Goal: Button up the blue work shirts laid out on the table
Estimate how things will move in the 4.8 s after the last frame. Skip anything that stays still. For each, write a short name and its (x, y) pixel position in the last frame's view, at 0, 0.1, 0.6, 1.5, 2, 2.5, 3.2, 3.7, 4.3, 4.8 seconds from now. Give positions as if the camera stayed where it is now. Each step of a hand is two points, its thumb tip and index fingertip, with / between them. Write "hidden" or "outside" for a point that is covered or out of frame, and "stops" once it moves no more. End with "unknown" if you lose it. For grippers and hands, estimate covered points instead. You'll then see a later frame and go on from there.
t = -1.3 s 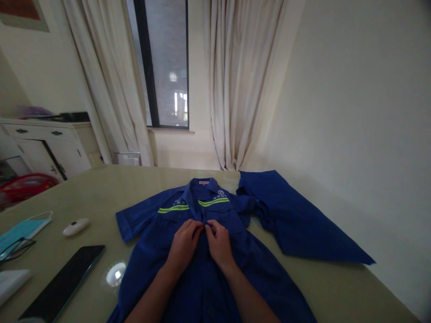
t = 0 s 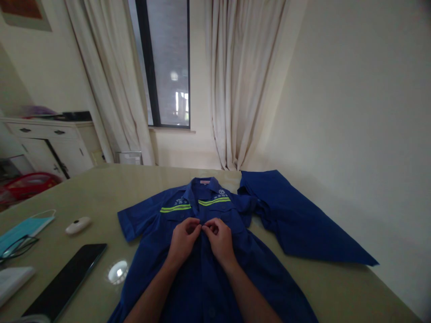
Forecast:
blue work shirt with reflective stripes: (203, 256) (203, 256) (206, 254) (202, 258) (209, 261) (209, 254) (207, 242) (210, 241) (207, 244) (207, 244)
left hand: (201, 225)/(201, 223) (202, 226)/(201, 224) (203, 228)/(208, 223) (163, 235)/(158, 221) (205, 234)/(202, 221) (204, 232)/(204, 218) (200, 212)/(201, 204) (204, 211)/(204, 209) stops
right hand: (205, 226)/(205, 228) (206, 225)/(205, 227) (207, 220)/(206, 226) (252, 237)/(254, 239) (213, 231)/(213, 218) (211, 219)/(211, 221) (221, 198)/(221, 189) (215, 200)/(227, 188) (206, 212)/(206, 203) (207, 208)/(207, 210)

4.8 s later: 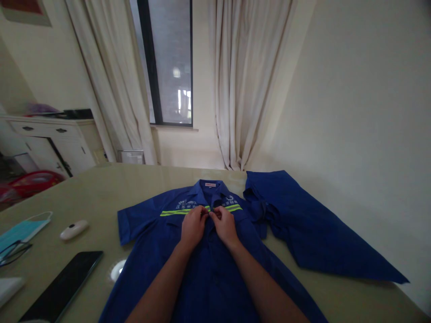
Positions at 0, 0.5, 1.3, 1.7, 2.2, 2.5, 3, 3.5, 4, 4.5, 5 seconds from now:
blue work shirt with reflective stripes: (211, 251) (210, 251) (210, 250) (210, 249) (211, 249) (212, 249) (211, 251) (210, 261) (205, 262) (214, 256) (212, 258)
left hand: (204, 213)/(207, 213) (205, 213)/(209, 213) (207, 211)/(207, 213) (206, 212)/(207, 210) (207, 214)/(210, 210) (208, 214)/(212, 209) (206, 211)/(207, 206) (202, 216)/(202, 213) (202, 228)/(207, 218) (215, 250)/(217, 231) (218, 245)/(214, 224)
right hand: (211, 212)/(211, 213) (211, 212)/(209, 212) (211, 213)/(209, 213) (211, 212)/(210, 213) (211, 211)/(211, 212) (211, 208)/(211, 212) (221, 207)/(218, 202) (264, 249)/(264, 239) (257, 227)/(263, 234) (266, 195)/(262, 192) (251, 205)/(254, 201)

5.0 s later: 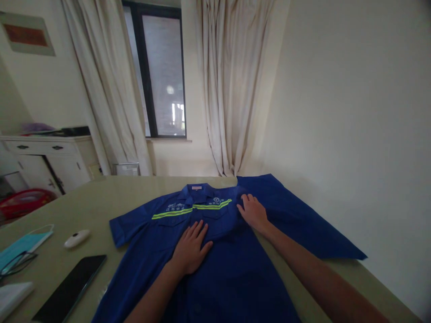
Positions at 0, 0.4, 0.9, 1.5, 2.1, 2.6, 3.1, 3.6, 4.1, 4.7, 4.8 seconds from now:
blue work shirt with reflective stripes: (206, 256) (202, 262) (209, 268) (207, 262) (208, 261) (209, 258) (206, 261) (202, 261) (202, 257) (205, 250) (205, 250)
left hand: (211, 243)/(208, 226) (210, 238)/(208, 227) (204, 259)/(198, 237) (204, 265)/(205, 241) (205, 264)/(206, 242) unknown
right hand: (239, 206)/(242, 202) (275, 299)/(280, 304) (283, 278)/(285, 270) (247, 199)/(248, 196) (256, 196)/(259, 200) (267, 195)/(266, 188) (226, 224)/(229, 211) (221, 278)/(217, 246) (226, 242)/(228, 223) (233, 224)/(238, 215) (233, 224)/(237, 215)

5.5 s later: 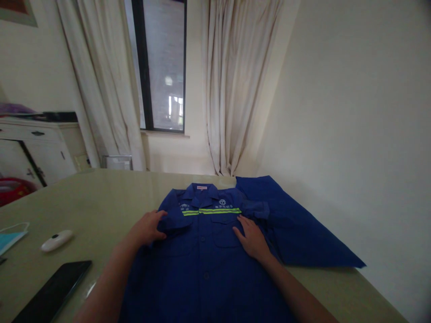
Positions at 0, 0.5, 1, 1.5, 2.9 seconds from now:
left hand: (163, 235)/(169, 217) (156, 216)/(153, 217) (164, 217)/(163, 209) (170, 223)/(169, 210) (170, 222)/(170, 212)
right hand: (235, 227)/(237, 218) (235, 226)/(237, 217) (236, 226)/(237, 216) (257, 217)/(261, 210) (229, 219)/(228, 211)

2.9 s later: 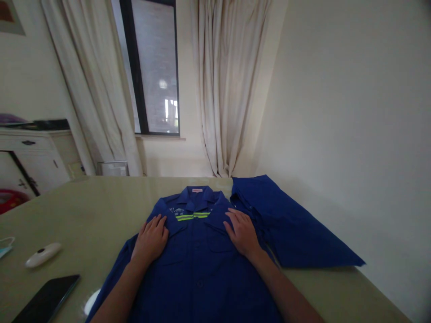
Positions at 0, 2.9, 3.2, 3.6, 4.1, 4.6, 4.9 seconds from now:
blue work shirt with reflective stripes: (198, 257) hidden (201, 277) (189, 240) (184, 265) (194, 273) (196, 274)

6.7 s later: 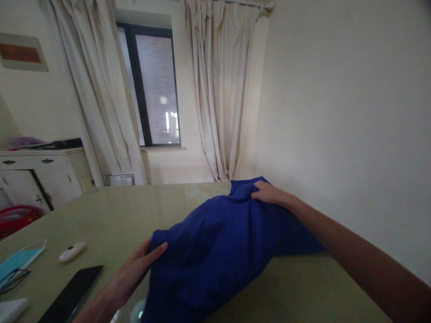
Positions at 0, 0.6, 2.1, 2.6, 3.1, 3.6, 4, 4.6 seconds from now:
blue work shirt with reflective stripes: (215, 249) (270, 221) (235, 242) (251, 257) (186, 297) (217, 230) (203, 167) (206, 268)
left hand: (167, 242)/(172, 235) (229, 272)/(236, 266) (209, 241)/(215, 244) unknown
right hand: (252, 196)/(251, 194) (232, 250)/(229, 238) (211, 269)/(206, 263) outside/(251, 321) unknown

